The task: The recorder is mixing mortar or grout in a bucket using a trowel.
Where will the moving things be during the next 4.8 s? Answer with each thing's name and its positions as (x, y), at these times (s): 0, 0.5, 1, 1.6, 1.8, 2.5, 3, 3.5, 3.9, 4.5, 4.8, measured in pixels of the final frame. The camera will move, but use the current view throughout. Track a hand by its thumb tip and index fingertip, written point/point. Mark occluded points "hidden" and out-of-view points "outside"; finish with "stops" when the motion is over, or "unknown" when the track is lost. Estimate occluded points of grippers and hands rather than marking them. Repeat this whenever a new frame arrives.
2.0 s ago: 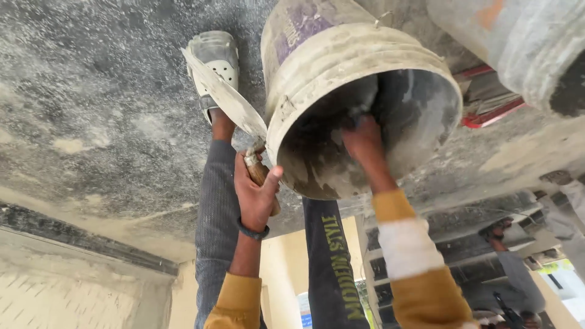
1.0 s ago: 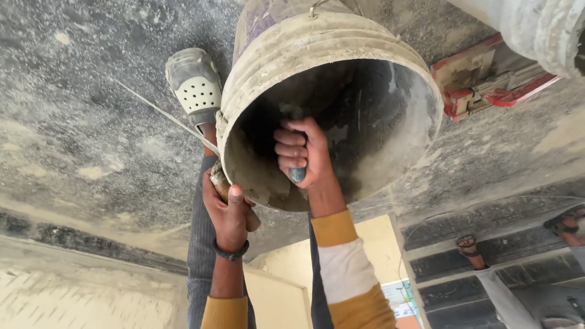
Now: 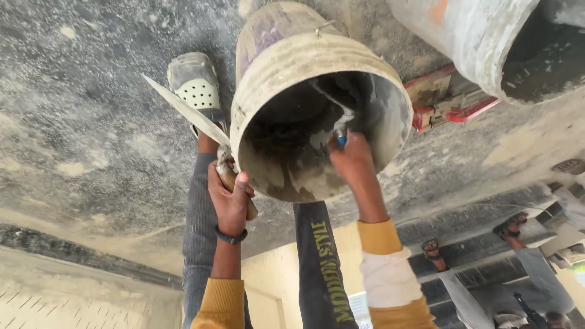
wooden-handled trowel: (203, 125) (210, 119) (211, 118) (209, 116) (213, 120) (209, 118) (206, 119) stops
blue-handled trowel: (346, 111) (304, 133) (328, 128) (328, 149) (325, 108) (321, 138) (311, 126) (314, 108) (319, 124) (343, 107) (324, 96)
left hand: (245, 173)/(235, 165) (249, 169)/(237, 157) (250, 167)/(237, 154) (250, 163)/(237, 149) (253, 166)/(238, 151) (250, 168)/(237, 151) (246, 166)/(231, 150) stops
right hand: (328, 140)/(340, 140) (307, 163)/(314, 155) (322, 157)/(335, 153) (332, 189)/(336, 179) (325, 139)/(336, 141) (324, 171)/(336, 169) (319, 158)/(322, 154) (317, 143)/(322, 133) (334, 170)/(345, 169) (349, 148)/(357, 145) (319, 130)/(329, 120)

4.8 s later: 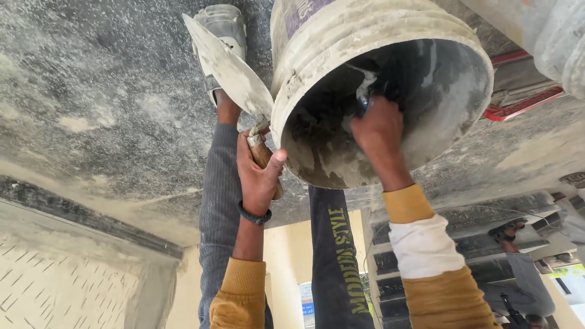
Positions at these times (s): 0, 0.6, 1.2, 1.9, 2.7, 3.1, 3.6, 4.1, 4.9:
blue-handled trowel: (367, 78) (349, 80) (358, 66) (328, 90) (364, 104) (343, 113) (339, 122) (337, 107) (383, 62)
right hand: (356, 116)/(368, 106) (332, 102)/(343, 99) (329, 91)/(341, 87) (316, 113)/(325, 111) (358, 140)/(372, 142) (341, 143)/(356, 150) (343, 157)/(355, 159) (331, 141)/(337, 141) (356, 93)/(367, 97)

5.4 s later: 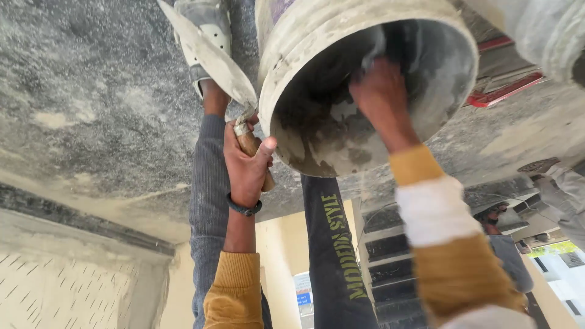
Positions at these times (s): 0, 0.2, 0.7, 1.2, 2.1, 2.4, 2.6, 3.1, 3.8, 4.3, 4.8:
blue-handled trowel: (373, 48) (329, 70) (330, 77) (331, 85) (340, 126) (369, 114) (369, 109) (342, 116) (337, 101) (324, 86) (334, 82)
right hand: (356, 74)/(365, 72) (317, 107)/(325, 99) (324, 75)/(324, 72) (315, 109)/(325, 117) (328, 157)/(334, 170) (354, 142)/(364, 156) (359, 140)/(372, 143) (324, 84)/(330, 89) (326, 123)/(333, 137) (316, 96)/(323, 109) (318, 96)/(325, 110)

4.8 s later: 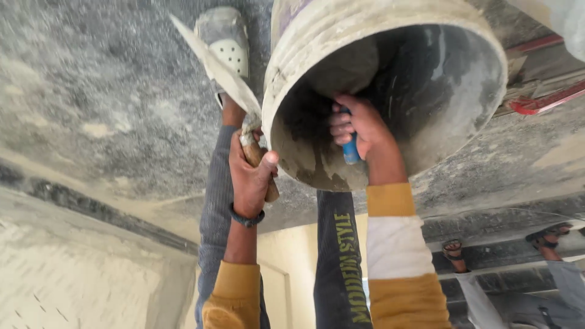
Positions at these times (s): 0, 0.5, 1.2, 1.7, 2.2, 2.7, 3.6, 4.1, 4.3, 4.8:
wooden-handled trowel: (230, 84) (227, 86) (240, 84) (237, 87) (228, 84) (239, 82) (223, 92) (220, 95) (227, 91) (223, 100)
blue-handled trowel: (345, 84) (334, 84) (336, 96) (349, 84) (327, 88) (357, 87) (346, 84) (330, 96) (343, 95) (345, 88)
left hand: (273, 155)/(259, 133) (271, 154)/(257, 136) (277, 153)/(264, 135) (275, 154)/(262, 138) (273, 155)/(259, 139) (278, 156)/(263, 138) (266, 158)/(253, 140) (267, 162)/(254, 140) (271, 164)/(256, 140) (269, 161)/(253, 146)
right hand: (328, 99)/(335, 113) (331, 96)/(340, 108) (326, 97)/(332, 110) (342, 93)/(346, 106) (326, 104)/(336, 114) (341, 104)/(349, 115) (341, 103)/(353, 114) (331, 109)/(341, 115) (339, 109)/(345, 115) (341, 107)/(353, 120)

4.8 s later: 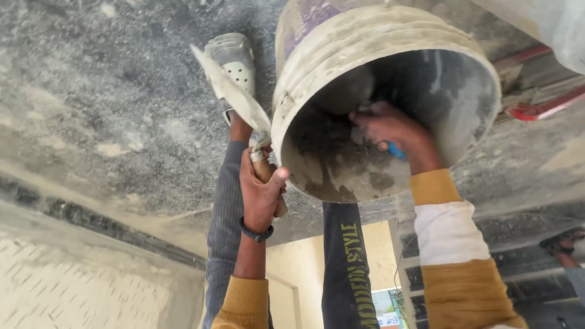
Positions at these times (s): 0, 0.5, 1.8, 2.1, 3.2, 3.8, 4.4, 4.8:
wooden-handled trowel: (243, 106) (251, 104) (251, 103) (247, 104) (251, 102) (246, 94) (254, 97) (263, 81)
blue-handled trowel: (356, 99) (337, 111) (330, 113) (323, 106) (357, 110) (340, 121) (365, 134) (348, 110)
left hand: (285, 166)/(268, 151) (291, 167)/(275, 147) (288, 163)/(276, 150) (285, 164)/(272, 149) (289, 164)/(274, 154) (289, 157)/(271, 144) (294, 154)/(277, 140) (301, 155)/(281, 138)
right hand: (352, 117)/(363, 130) (330, 125)/(334, 131) (321, 130)/(324, 140) (312, 126)/(316, 128) (338, 126)/(341, 143) (346, 149)/(351, 141) (391, 162)/(389, 162) (339, 129)/(344, 139)

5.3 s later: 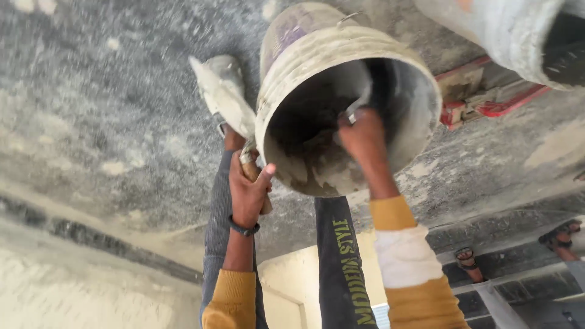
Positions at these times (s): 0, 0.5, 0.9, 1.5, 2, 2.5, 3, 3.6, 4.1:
blue-handled trowel: (357, 99) (349, 111) (323, 139) (357, 140) (346, 89) (359, 126) (333, 98) (323, 116) (343, 124)
left hand: (272, 164)/(255, 154) (268, 162)/(252, 148) (269, 163)/(251, 151) (271, 164)/(252, 149) (267, 160)/(249, 142) (267, 164)/(250, 148) (269, 167)/(252, 147) (270, 165)/(248, 143) (268, 164)/(248, 142)
right hand: (340, 116)/(347, 119) (366, 132)/(366, 135) (334, 153)/(334, 147) (370, 163)/(376, 163) (327, 119)/(336, 125) (359, 153)/(375, 155) (326, 123)/(334, 125) (322, 134)/(329, 137) (355, 146)/(361, 144)

